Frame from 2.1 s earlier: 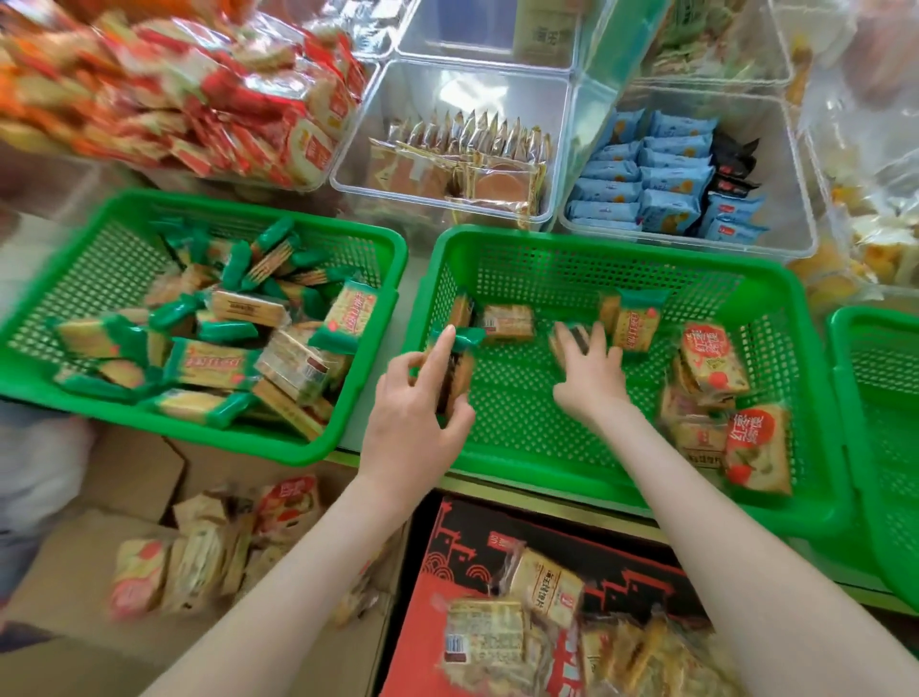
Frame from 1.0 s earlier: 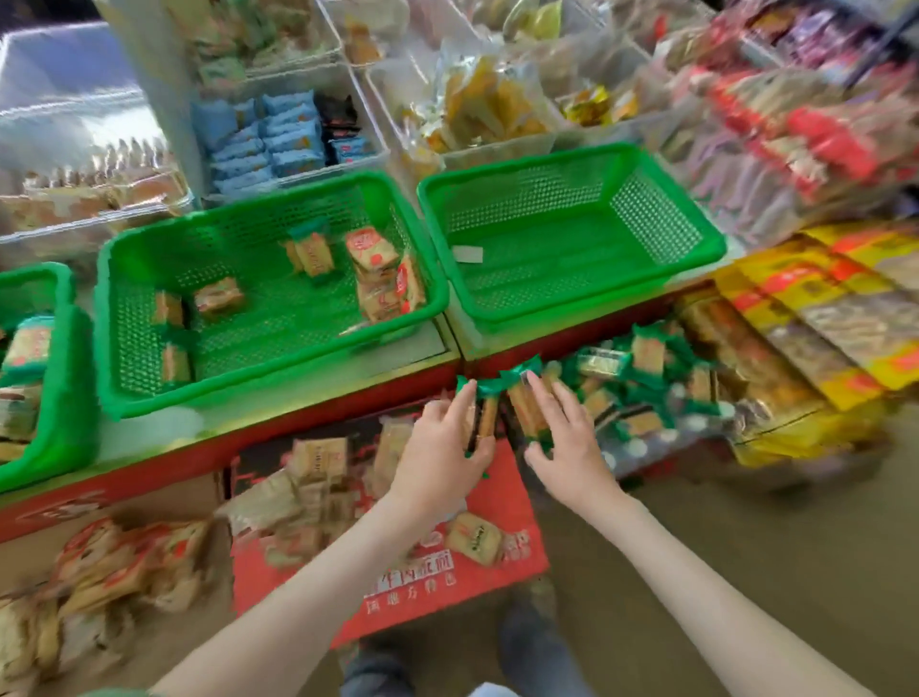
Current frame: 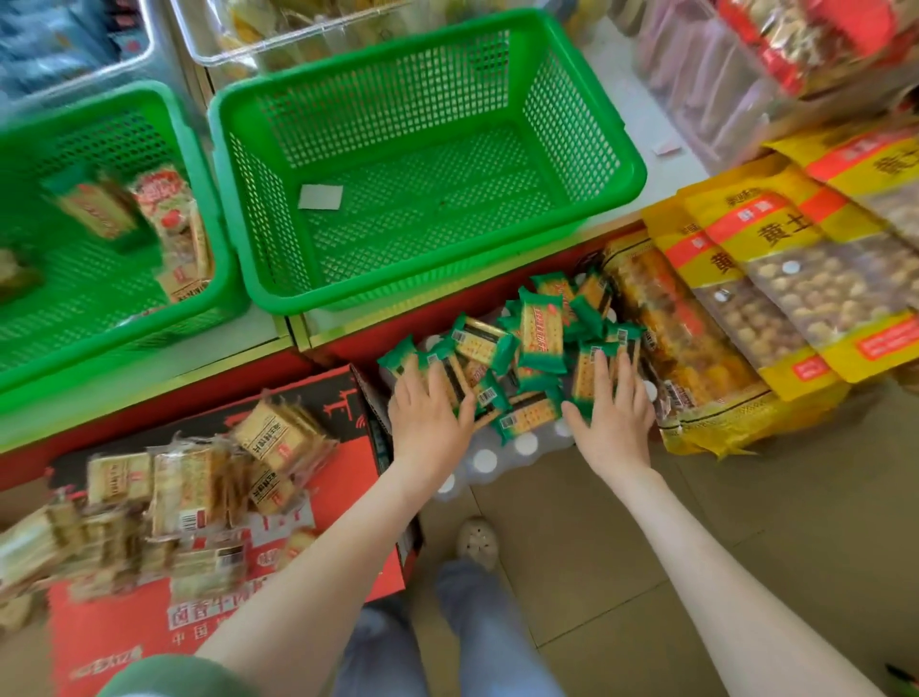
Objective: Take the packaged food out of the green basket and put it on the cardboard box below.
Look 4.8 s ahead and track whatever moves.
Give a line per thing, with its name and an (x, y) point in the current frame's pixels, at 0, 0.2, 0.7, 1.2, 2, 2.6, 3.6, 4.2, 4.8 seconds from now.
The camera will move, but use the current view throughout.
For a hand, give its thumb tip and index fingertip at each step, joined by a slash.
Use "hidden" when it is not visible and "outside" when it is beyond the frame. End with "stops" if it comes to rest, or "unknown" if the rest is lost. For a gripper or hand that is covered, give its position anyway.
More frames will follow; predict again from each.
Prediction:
green-ended cracker packet: outside outside outside outside outside outside (289, 270) (545, 325) hidden
green-ended cracker packet: outside outside outside hidden hidden outside (140, 279) (453, 360) (456, 367)
left hand: (468, 392)/(430, 361) (461, 393)/(430, 347) (43, 390)/(50, 347) outside (31, 371)/outside (22, 373)/(40, 325) (166, 370)/(196, 292) (479, 399)/(481, 343) (429, 353)/(413, 304)
right hand: (566, 400)/(603, 349) (548, 378)/(579, 330) (147, 332)/(159, 277) outside (51, 304)/outside (21, 293)/outside (277, 287)/(335, 229) (525, 339)/(560, 288) (480, 307)/(481, 249)

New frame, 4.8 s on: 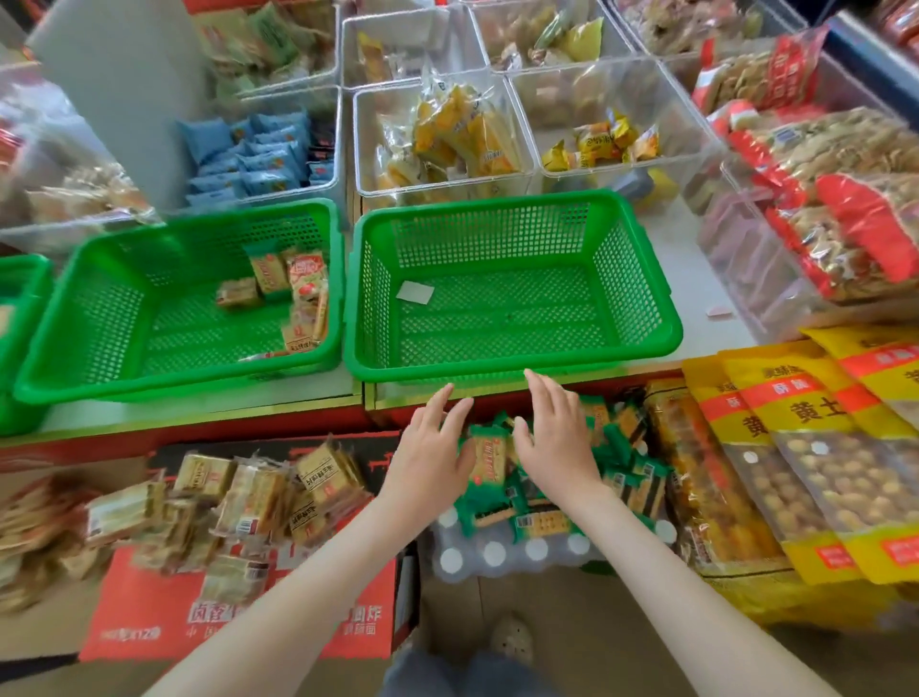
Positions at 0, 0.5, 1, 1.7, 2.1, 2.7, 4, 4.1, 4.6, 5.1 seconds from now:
green-ended cracker packet: (269, 269) (269, 269) (269, 269) (240, 298) (216, 303) (358, 371) hidden hidden hidden hidden
clear biscuit packet with barcode: (285, 364) (285, 364) (285, 364) (285, 364) (285, 364) (285, 364) (285, 364) (285, 364) (243, 344) (214, 325)
clear biscuit packet with black lettering: (303, 338) (303, 338) (303, 338) (303, 338) (303, 338) (303, 338) (303, 338) (303, 338) (303, 338) (266, 345)
left hand: (468, 442)/(465, 399) (240, 353)/(242, 319) (207, 329)/(235, 291) (197, 334)/(210, 291) (173, 327)/(164, 299) (266, 393)/(281, 368) (290, 339)/(306, 290) (294, 349)/(314, 305) (224, 363)/(235, 313) (186, 346)/(201, 298)
right hand: (518, 415)/(529, 368) (305, 331)/(300, 283) (251, 296)/(277, 251) (231, 315)/(246, 279) (207, 318)/(224, 280) (339, 395)/(373, 350) (307, 321)/(296, 268) (318, 321)/(300, 282) (294, 337)/(267, 290) (292, 340)/(257, 319)

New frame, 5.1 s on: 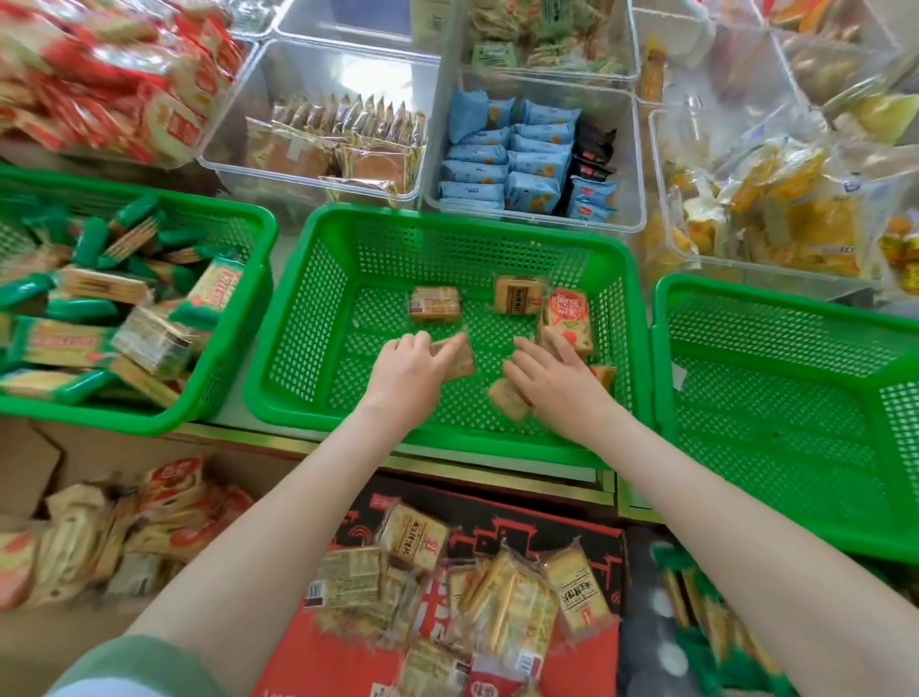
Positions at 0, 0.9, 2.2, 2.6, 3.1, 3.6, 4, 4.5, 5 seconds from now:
clear biscuit packet with barcode: (454, 356) outside outside stops
clear biscuit packet with black lettering: (510, 398) outside (422, 680) stops
red-label biscuit packet: (602, 378) (602, 378) (602, 378) (569, 371) (456, 401) (281, 448) (70, 535) (115, 523) hidden
left hand: (428, 378)/(458, 325) outside (403, 445)/(394, 406) (420, 407)/(398, 378) (424, 408)/(403, 383) (296, 468)/(303, 387) (56, 567)/(77, 499) (18, 580)/(9, 509) (87, 503)/(98, 452)
right hand: (546, 403)/(511, 366) outside (522, 444)/(547, 390) (543, 392)/(598, 338) (539, 408)/(523, 334) (320, 447)/(290, 428) (78, 562)/(63, 496) (125, 550)/(130, 475) (138, 501)/(142, 446)

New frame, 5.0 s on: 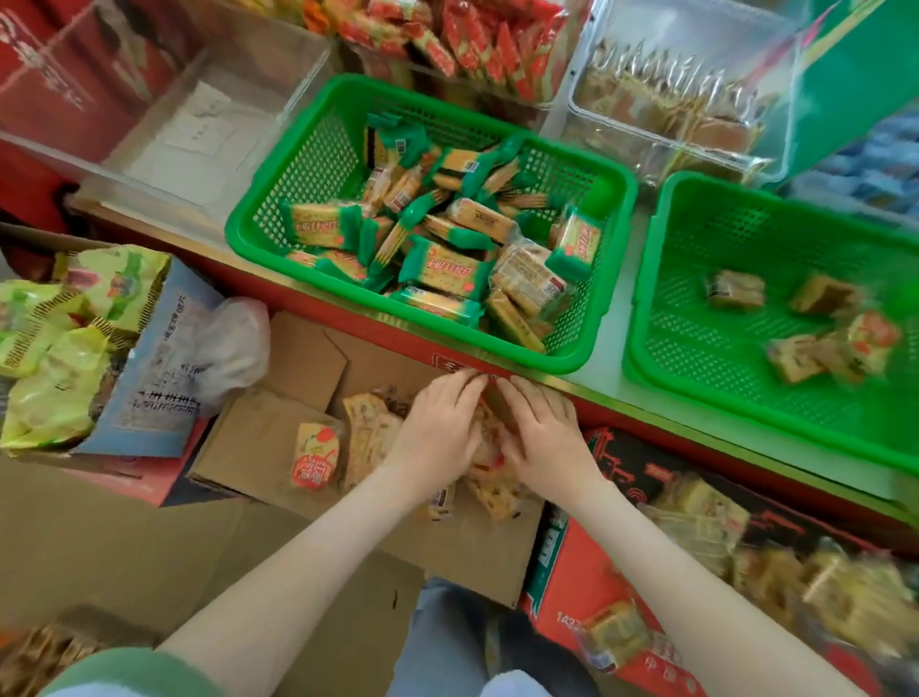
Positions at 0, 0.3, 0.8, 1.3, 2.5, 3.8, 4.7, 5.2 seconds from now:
red-label biscuit packet: (867, 342) (867, 342) (854, 329) (862, 341) (502, 393) hidden hidden hidden
clear-wrapped biscuit packet: (795, 358) (795, 358) (791, 361) (767, 348) (437, 408) (344, 422) stops
clear-wrapped biscuit packet: hidden hidden hidden (810, 362) (810, 362) (810, 362) (767, 327) (624, 340)
left hand: (472, 423)/(478, 379) (694, 366)/(701, 341) (805, 368)/(830, 322) (779, 371)/(814, 318) (456, 440)/(423, 369) (595, 342)/(599, 315) (682, 346)/(651, 338) (536, 401)/(551, 383)
right hand: (504, 430)/(504, 381) (720, 392)/(726, 347) (830, 337)/(874, 309) (828, 343)/(877, 324) (483, 436)/(509, 352) (633, 337)/(636, 310) (759, 352)/(773, 295) (602, 369)/(649, 303)

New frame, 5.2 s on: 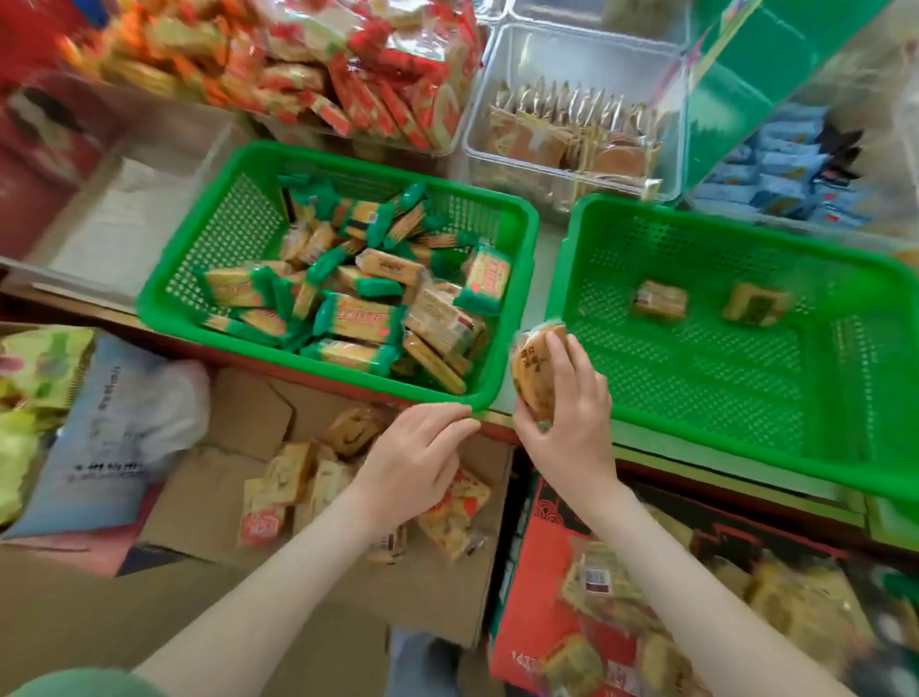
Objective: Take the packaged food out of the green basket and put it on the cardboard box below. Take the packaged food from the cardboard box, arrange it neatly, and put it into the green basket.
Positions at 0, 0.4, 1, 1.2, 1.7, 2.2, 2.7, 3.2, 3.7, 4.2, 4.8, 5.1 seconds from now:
small clear biscuit packet: (661, 300) (661, 300) (661, 300) (661, 300) (661, 300) (674, 317) (707, 347) (846, 578) outside (728, 689) hidden hidden
clear biscuit packet with black lettering: (755, 305) (755, 305) (755, 305) (755, 305) (755, 305) (753, 321) (770, 358) outside outside outside stops
clear-wrapped biscuit packet: (536, 371) (375, 476) hidden hidden hidden hidden hidden hidden hidden hidden hidden hidden
left hand: (452, 441)/(468, 420) (294, 499)/(301, 461) (386, 426)/(387, 390) (493, 371)/(496, 339) (627, 339)/(654, 303) (652, 326)/(659, 297) (689, 370)/(679, 331) (833, 607)/(824, 528) outside outside/(702, 647) outside/(730, 648) (437, 473)/(435, 430)
right hand: (514, 402)/(548, 335) (388, 516)/(365, 455) (446, 432)/(436, 390) (594, 367)/(599, 320) (742, 342)/(755, 285) (757, 347)/(758, 321) (776, 408)/(800, 367) outside outside outside/(849, 695) (828, 688)/(851, 635) (578, 495)/(587, 431)

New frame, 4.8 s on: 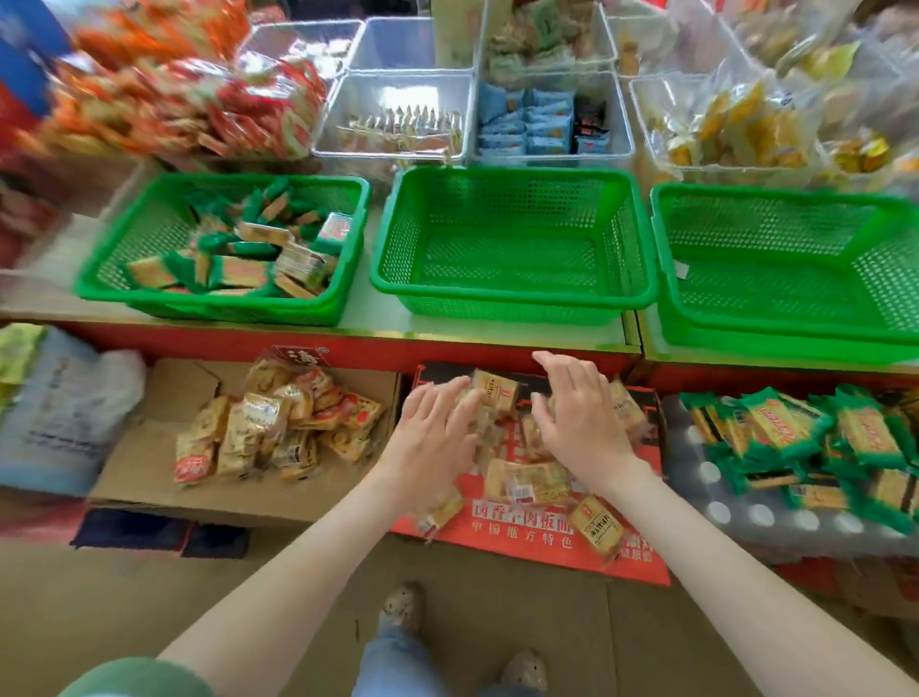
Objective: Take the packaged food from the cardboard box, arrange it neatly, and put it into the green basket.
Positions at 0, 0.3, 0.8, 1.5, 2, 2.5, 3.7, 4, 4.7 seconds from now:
green-ended cracker packet: (241, 273) (241, 273) (251, 271) (232, 259) (261, 336) (332, 384) (806, 412) (803, 415) hidden
clear cracker packet with barcode: (302, 264) (302, 264) (295, 252) (313, 264) (379, 377) (496, 410) hidden hidden hidden
left hand: (474, 432)/(472, 389) (280, 334)/(276, 306) (231, 275)/(263, 259) (226, 280)/(232, 253) (248, 355)/(259, 320) (317, 404)/(332, 368) (710, 408)/(726, 368) (730, 395)/(743, 366) (540, 375)/(545, 340)
right hand: (537, 398)/(539, 357) (368, 320)/(363, 275) (305, 279)/(289, 245) (316, 291)/(314, 242) (373, 400)/(389, 356) (487, 431)/(513, 402) (790, 412)/(844, 405) (780, 421)/(823, 403) (589, 382)/(604, 354)

